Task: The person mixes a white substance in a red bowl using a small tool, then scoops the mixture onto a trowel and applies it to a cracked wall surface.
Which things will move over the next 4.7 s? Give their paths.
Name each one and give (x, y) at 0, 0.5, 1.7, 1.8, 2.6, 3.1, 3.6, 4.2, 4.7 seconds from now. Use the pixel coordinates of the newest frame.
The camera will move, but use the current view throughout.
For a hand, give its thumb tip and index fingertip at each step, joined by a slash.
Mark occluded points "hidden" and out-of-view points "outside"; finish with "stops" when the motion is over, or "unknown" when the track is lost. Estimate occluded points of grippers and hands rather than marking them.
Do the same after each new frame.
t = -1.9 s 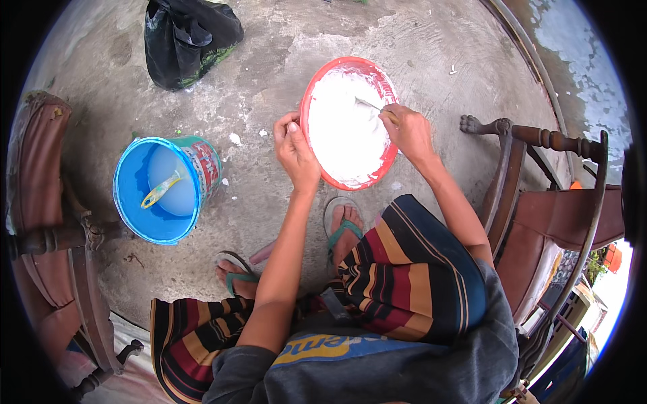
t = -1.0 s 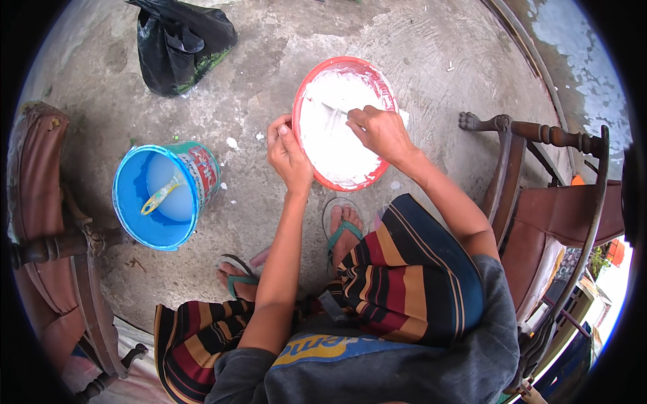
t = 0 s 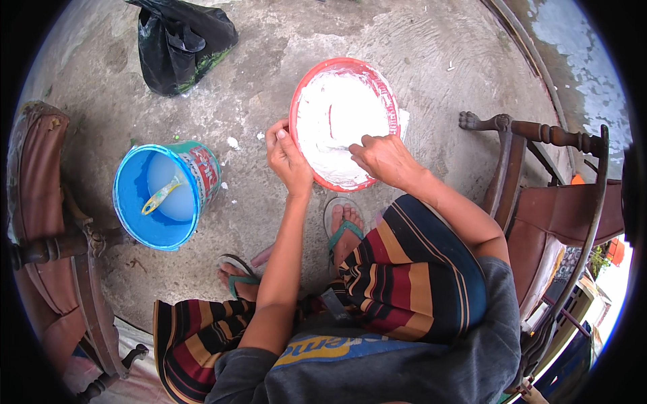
putty knife with yellow handle: (350, 149) (363, 141) (370, 98) (372, 103) (400, 139) (403, 127) (379, 140) (358, 147) (349, 125)
left hand: (282, 130)/(299, 124) (284, 130)/(297, 121) (283, 131)/(300, 126) (284, 131)/(299, 125) (278, 132)/(292, 124) (275, 134)/(292, 127) (278, 140)/(303, 146) (267, 142)/(287, 131) (265, 153)/(283, 145)
right hand: (357, 156)/(358, 149) (369, 147)/(370, 139) (376, 104)/(375, 98) (378, 116)/(378, 110) (405, 137)/(404, 133) (411, 132)/(409, 126) (387, 145)/(388, 138) (362, 150)/(361, 146) (353, 138)/(353, 129)

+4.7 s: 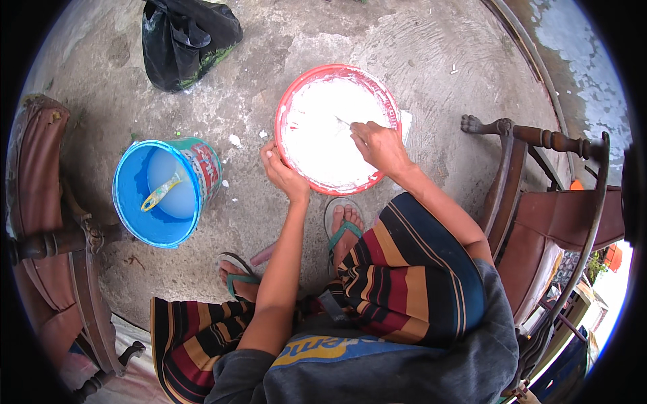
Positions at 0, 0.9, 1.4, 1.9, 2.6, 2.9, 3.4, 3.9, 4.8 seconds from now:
putty knife with yellow handle: (351, 125) (339, 118) (389, 140) (361, 100) (352, 132) (347, 118) (351, 101) (389, 144) (376, 114)
left hand: (267, 152)/(285, 145) (297, 154)/(295, 135) (316, 140)/(310, 121) (288, 148)/(286, 135) (286, 153)/(286, 140) (288, 152)/(288, 139) (287, 152)/(286, 139) (308, 140)/(303, 126) (289, 148)/(288, 137)
right hand: (355, 139)/(355, 130) (356, 121)/(341, 115) (394, 143)/(392, 138) (361, 112)/(362, 105) (360, 134)/(362, 129) (353, 131)/(353, 124) (364, 111)/(358, 101) (394, 147)/(391, 141) (384, 121)/(379, 111)

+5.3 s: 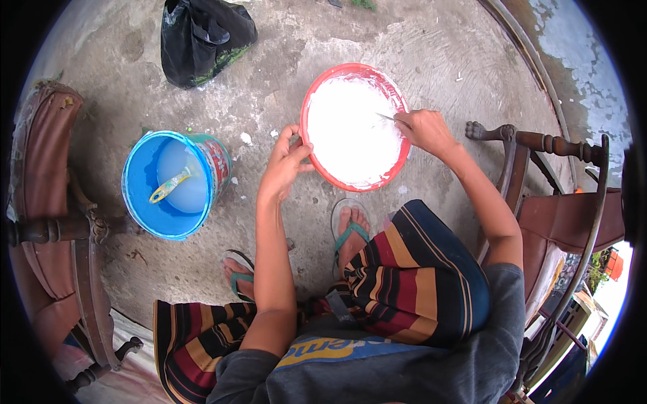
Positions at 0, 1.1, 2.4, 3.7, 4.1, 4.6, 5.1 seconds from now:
putty knife with yellow handle: (392, 119) (368, 148) (363, 155) hidden (390, 160) stops
black plastic bag: (203, 39) (203, 39) (203, 39) (203, 34) outside (445, 248) (422, 217)
left hand: (312, 142)/(311, 132) (296, 151)/(296, 145) (297, 151)/(288, 141) (184, 48)/(178, 35) (124, 55)/(101, 32) (381, 258)/(425, 174) (393, 212)/(416, 226)
right hand: (403, 127)/(397, 119) (373, 150)/(372, 145) (373, 153)/(373, 151) (176, 11)/outside unknown

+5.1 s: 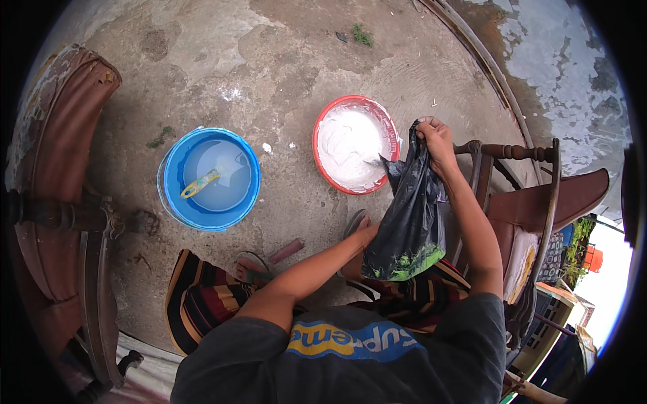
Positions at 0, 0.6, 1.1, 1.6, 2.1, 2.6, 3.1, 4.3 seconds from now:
black plastic bag: (410, 212) (405, 203) (407, 203) (408, 205) (407, 200) (407, 210) (444, 165) (277, 64)
left hand: (389, 209)/(404, 222) (388, 205)/(404, 218) (395, 203)/(409, 215) (398, 203)/(410, 215) (399, 200)/(410, 213) (402, 219)/(402, 215) (366, 124)/(380, 97) (301, 143)/(299, 144)
right hand: (416, 126)/(415, 123) (381, 123)/(382, 126) (388, 122)/(388, 121) (399, 124)/(398, 123) (396, 118)/(396, 115) (443, 151)/(442, 139) (550, 143)/(558, 122) (383, 169)/(390, 151)

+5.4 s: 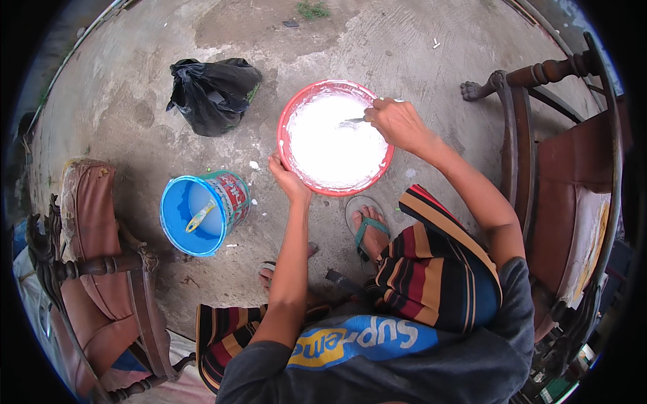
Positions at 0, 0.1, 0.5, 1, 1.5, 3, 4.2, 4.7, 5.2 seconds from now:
putty knife with yellow handle: (362, 120) (352, 101) (388, 134) (354, 123) (353, 126) (345, 115) (352, 115) (330, 108) (344, 91)
left hand: (269, 159)/(288, 144) (269, 154)/(290, 139) (266, 149)/(290, 137) (269, 154)/(292, 139) (271, 152)/(295, 135) (268, 144)/(294, 138) (268, 149)/(295, 138) (267, 135)/(293, 121) (271, 134)/(291, 120)
right hand: (377, 120)/(371, 113) (372, 109)/(363, 103) (393, 139)/(394, 132) (356, 128)/(357, 126) (361, 136)/(358, 130) (353, 123)/(350, 115) (359, 121)/(361, 121) (346, 109)/(337, 110) (350, 84)/(348, 86)

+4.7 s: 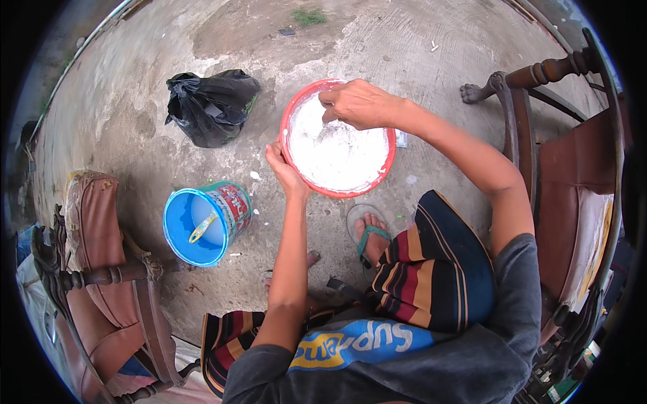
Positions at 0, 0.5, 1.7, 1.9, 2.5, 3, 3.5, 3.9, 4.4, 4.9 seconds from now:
putty knife with yellow handle: (326, 118) (338, 101) (363, 124) (356, 102) (384, 164) (359, 121) (393, 162) (381, 175) (358, 138) (369, 119)
left hand: (266, 146)/(291, 131) (269, 145)/(289, 130) (276, 140)/(296, 127) (277, 140)/(296, 129) (272, 146)/(294, 132) (275, 146)/(295, 134) (274, 144)/(297, 131) (276, 148)/(295, 133) (279, 149)/(299, 136) (279, 144)/(296, 130)
right hand: (342, 118)/(334, 119) (346, 92)/(344, 94) (374, 122)/(371, 117) (370, 106)/(368, 101) (385, 170)/(383, 160) (378, 123)/(370, 116) (394, 167)/(391, 157) (383, 176)/(381, 168) (361, 145)/(358, 136) (380, 122)/(375, 114)

